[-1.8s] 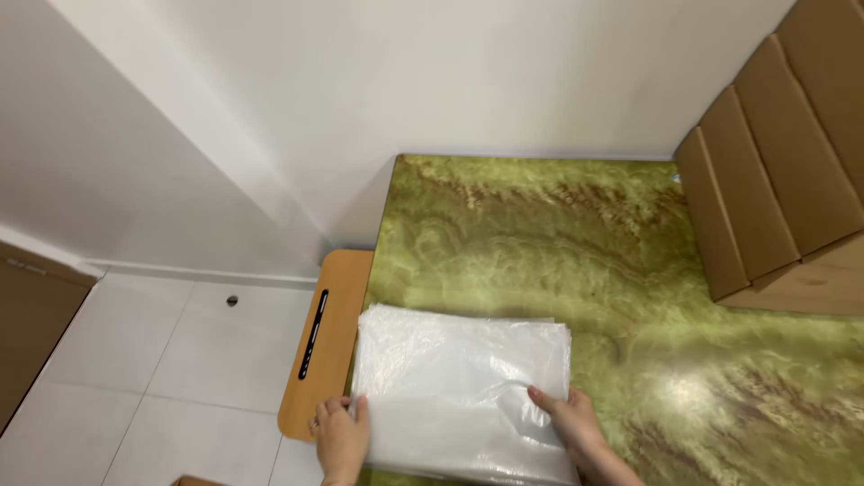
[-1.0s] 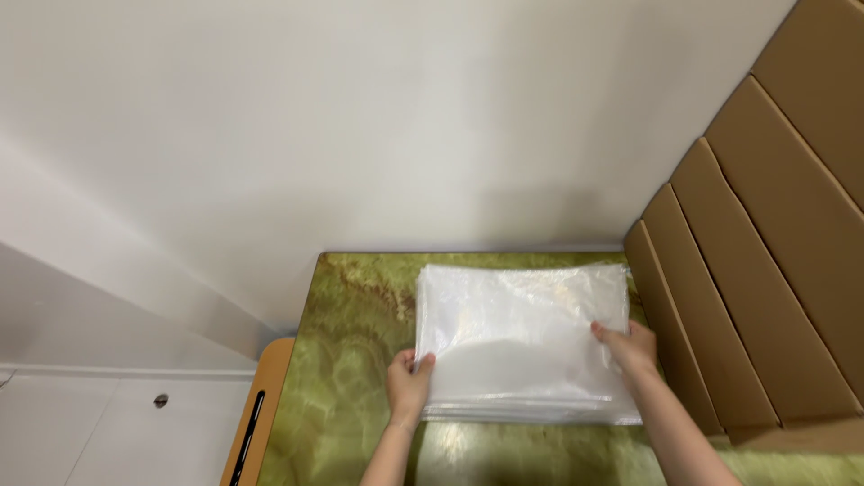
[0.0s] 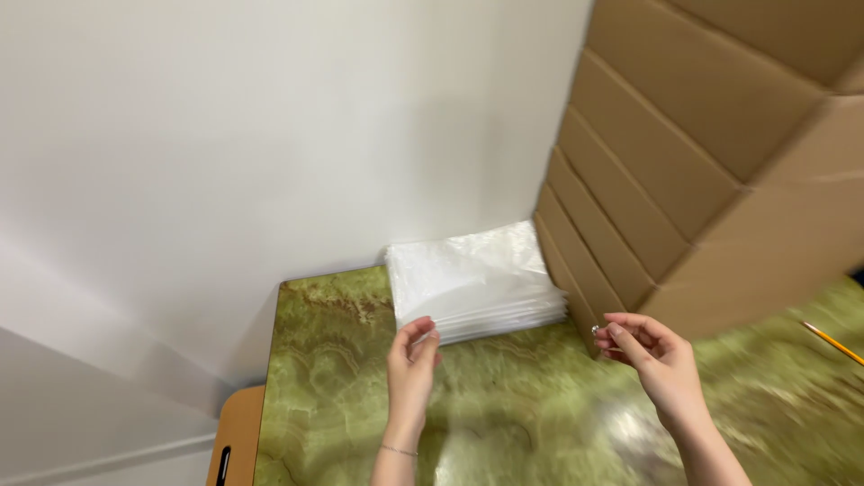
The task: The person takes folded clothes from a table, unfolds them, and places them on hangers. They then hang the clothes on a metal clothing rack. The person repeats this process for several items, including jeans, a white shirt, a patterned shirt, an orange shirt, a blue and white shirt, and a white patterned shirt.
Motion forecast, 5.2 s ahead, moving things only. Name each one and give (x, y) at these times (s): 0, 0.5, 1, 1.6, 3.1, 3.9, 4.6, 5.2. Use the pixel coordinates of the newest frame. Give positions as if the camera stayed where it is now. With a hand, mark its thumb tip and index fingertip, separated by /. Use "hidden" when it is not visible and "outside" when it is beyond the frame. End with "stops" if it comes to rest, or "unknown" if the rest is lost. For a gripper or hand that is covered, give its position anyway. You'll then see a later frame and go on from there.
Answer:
left hand: (434, 335)/(432, 323) (584, 418)/(585, 401) outside unknown
right hand: (615, 329)/(606, 319) outside outside unknown

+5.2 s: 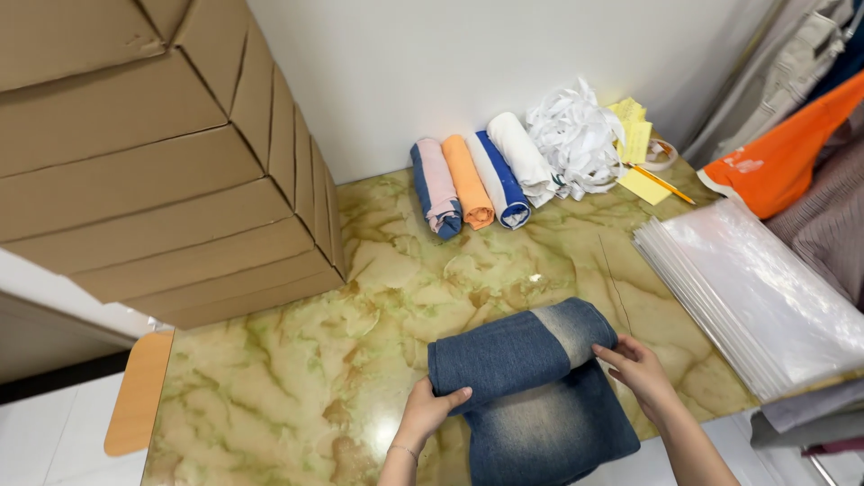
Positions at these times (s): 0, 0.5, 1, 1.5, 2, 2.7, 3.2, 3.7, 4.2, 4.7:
faded blue jeans: (535, 387) (526, 394) (554, 453) outside outside outside outside outside outside outside
left hand: (470, 390)/(456, 379) (471, 432)/(456, 429) (512, 441)/(493, 448) outside outside outside outside outside outside outside
right hand: (595, 346)/(601, 344) (574, 392)/(589, 396) outside/(605, 483) outside outside outside outside outside outside unknown

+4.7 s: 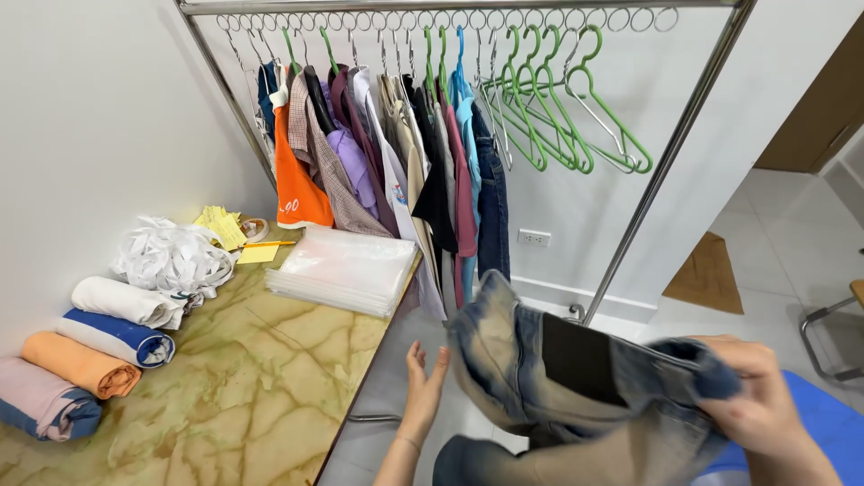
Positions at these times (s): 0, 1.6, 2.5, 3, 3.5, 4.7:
faded blue jeans: (581, 405) (460, 222) (494, 270) (499, 329) (506, 347) (473, 345)
silver wire hanger: (497, 119) (506, 103) (623, 226) (610, 251) (593, 282) (458, 290)
left hand: (445, 354)/(420, 344) (463, 205)/(458, 191) (472, 220)/(476, 205) (443, 223)/(441, 222) (457, 244)/(467, 239) (275, 327)/(290, 312)
right hand: (691, 388)/(691, 381) (520, 147)/(517, 143) (691, 285)/(665, 268) unknown

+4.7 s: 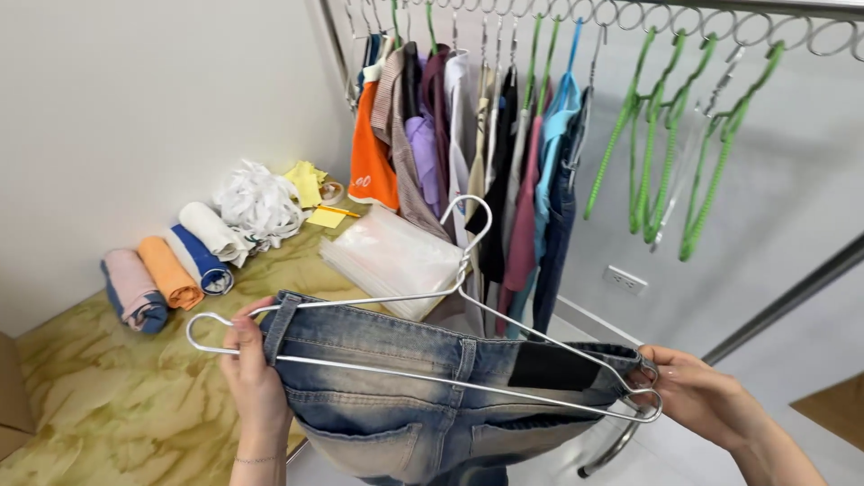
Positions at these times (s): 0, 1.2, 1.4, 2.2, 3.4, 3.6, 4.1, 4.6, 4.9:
faded blue jeans: (445, 405) (531, 438) (570, 443) (602, 389) (572, 262) (574, 264) (595, 251) (594, 232) (566, 248)
silver wire hanger: (443, 340) (653, 446) (717, 473) (627, 361) (582, 165) (588, 171) (610, 146) (614, 124) (604, 137)
left hand: (239, 316)/(270, 300) (467, 324)/(473, 324) (528, 294)/(527, 300) (605, 232)/(598, 215) (559, 184)/(561, 191) (562, 186)/(561, 192) (580, 157)/(593, 161) (586, 137)/(589, 144) (559, 154)/(584, 156)
right hand: (657, 374)/(642, 375) (695, 451)/(689, 457) outside (646, 383)/(633, 367) (578, 143)/(582, 135) (581, 154)/(585, 149) (607, 127)/(605, 122) (613, 106)/(610, 104) (583, 127)/(606, 102)

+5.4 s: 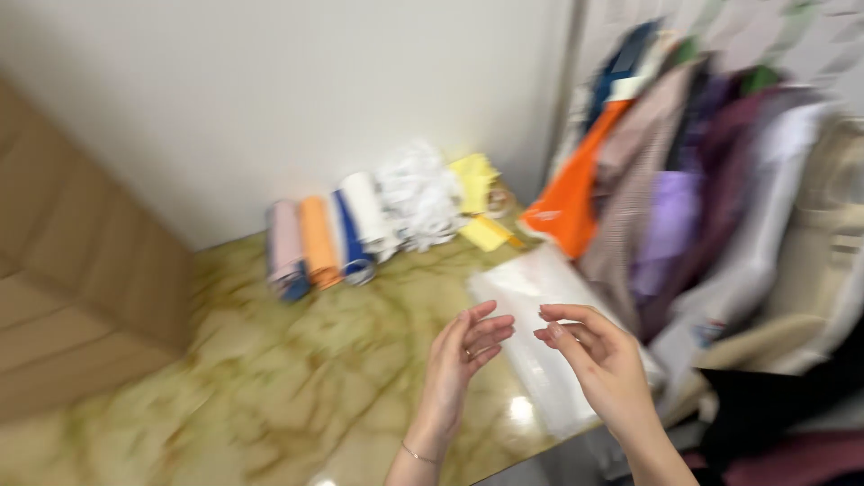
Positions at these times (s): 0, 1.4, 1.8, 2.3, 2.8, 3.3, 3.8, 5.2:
white shirt: hidden (380, 209) (415, 303) outside outside outside outside outside
left hand: (467, 314)/(498, 308) (332, 314)/(341, 312) (372, 305)/(391, 307) (517, 481)/outside outside unknown
right hand: (551, 331)/(543, 318) (384, 209)/(391, 211) (481, 330)/(462, 336) outside outside outside outside outside

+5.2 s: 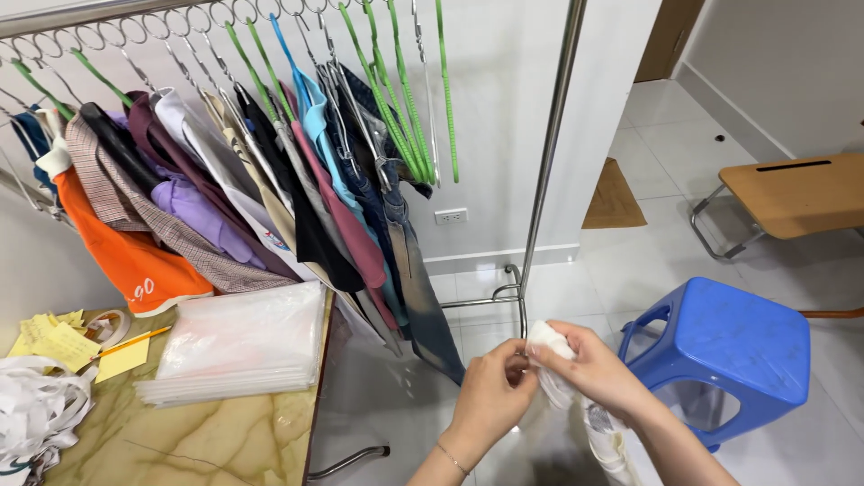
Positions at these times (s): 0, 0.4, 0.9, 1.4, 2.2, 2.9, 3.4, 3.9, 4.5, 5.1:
white shirt: (581, 398) (574, 403) (546, 333) (498, 272) (404, 236) (418, 272) (438, 281) (525, 351) (480, 349) (534, 360)
green plastic hanger: (382, 101) (382, 101) (382, 101) (382, 101) (393, 113) (523, 226) (554, 321) (637, 343) (555, 294) (578, 299)
left hand: (539, 370)/(539, 357) (544, 351)/(547, 340) (498, 279)/(495, 294) (396, 230)/(409, 209) (378, 216)/(385, 201) (400, 230)/(405, 215) (480, 286)/(491, 269) (518, 299)/(506, 284) (450, 285)/(438, 277) (479, 297)/(488, 273)
right hand: (528, 347)/(531, 358) (562, 369)/(540, 352) (614, 296)/(592, 272) (572, 245)/(549, 240) (396, 132)/(410, 127) (574, 280)/(548, 276) (582, 368)/(566, 336) (675, 364)/(644, 334) (628, 357)/(626, 342) (631, 330)/(636, 311)

